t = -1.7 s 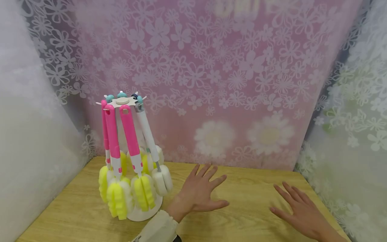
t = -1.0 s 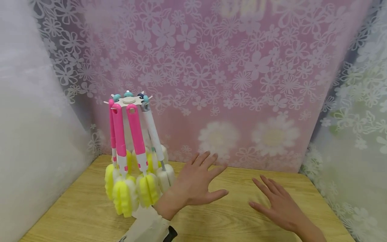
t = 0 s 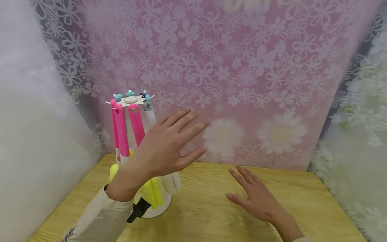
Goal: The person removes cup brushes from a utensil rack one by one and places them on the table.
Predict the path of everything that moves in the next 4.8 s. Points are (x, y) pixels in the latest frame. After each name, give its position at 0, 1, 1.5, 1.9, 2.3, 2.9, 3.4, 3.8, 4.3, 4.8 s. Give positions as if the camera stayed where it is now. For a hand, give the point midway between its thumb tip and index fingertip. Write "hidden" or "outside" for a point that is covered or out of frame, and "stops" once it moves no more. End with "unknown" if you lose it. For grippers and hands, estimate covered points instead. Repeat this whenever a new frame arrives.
white-handled white sponge brush: (164, 149) (164, 149) (164, 149) (155, 148) (156, 146) (185, 147) (197, 171) (197, 188) (195, 197) (190, 198)
left hand: (210, 136) (154, 105) (151, 107) (148, 106) stops

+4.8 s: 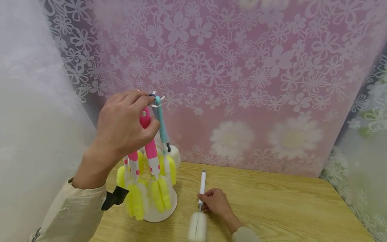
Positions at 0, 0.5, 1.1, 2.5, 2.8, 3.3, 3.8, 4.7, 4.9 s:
teal-handled yellow sponge brush: (164, 139) (164, 139) (164, 139) (159, 150) (159, 151) (164, 152) (186, 149) (229, 188) (228, 198)
left hand: (158, 110) (158, 109) (157, 106) (151, 108) (154, 109) (152, 105) (150, 105) (147, 103) (148, 102)
right hand: (203, 197) (200, 198) (208, 191) (164, 146) (161, 146) (165, 149) (188, 145) (232, 171) (231, 183)

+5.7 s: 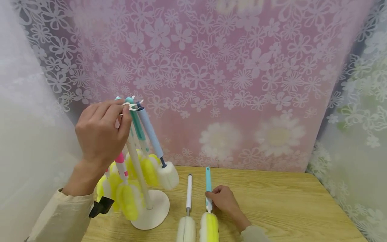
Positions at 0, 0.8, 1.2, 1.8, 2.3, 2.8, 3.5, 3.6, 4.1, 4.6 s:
blue-handled white sponge brush: (157, 146) (157, 146) (157, 146) (157, 146) (157, 146) (157, 146) (149, 153) (151, 152) (181, 151) (224, 167)
right hand: (212, 194) (208, 198) (208, 198) (214, 197) (205, 180) (166, 154) (157, 149) (159, 148) (186, 146) (227, 158)

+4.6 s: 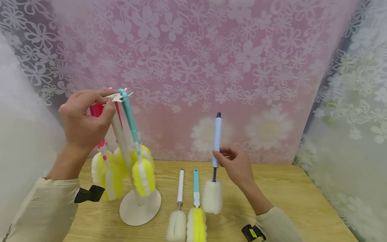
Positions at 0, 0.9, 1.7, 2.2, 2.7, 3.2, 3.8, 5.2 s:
blue-handled white sponge brush: (216, 163) (216, 203) stops
teal-handled yellow sponge brush: (137, 143) (137, 143) (137, 143) (137, 143) (137, 143) (137, 143) (137, 143) (129, 149)
left hand: (113, 101) (112, 102) (111, 103) (112, 104) (111, 102) (122, 107) (116, 106) (113, 100)
right hand: (219, 153) (219, 194) (215, 195) (216, 196) (223, 192) (217, 182) (187, 172) (132, 142)

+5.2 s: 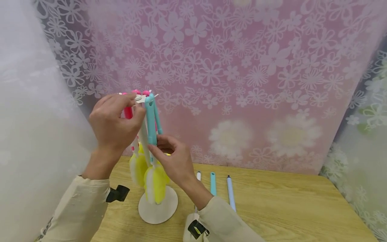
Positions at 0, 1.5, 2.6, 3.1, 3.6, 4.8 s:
teal-handled yellow sponge brush: (153, 149) (262, 201) (252, 210) stops
right hand: (155, 143) (263, 184) (251, 198) (254, 197) (260, 188) (168, 148)

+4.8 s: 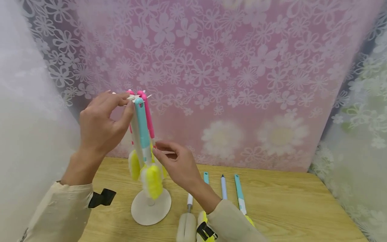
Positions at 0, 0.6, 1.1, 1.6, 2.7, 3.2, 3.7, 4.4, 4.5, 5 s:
teal-handled yellow sponge brush: (146, 149) (143, 149) (141, 150) (146, 149) (269, 161) (275, 202) (266, 209) (262, 210) stops
right hand: (159, 148) (146, 140) (144, 141) (149, 141) (274, 148) (275, 184) (266, 196) (262, 199) stops

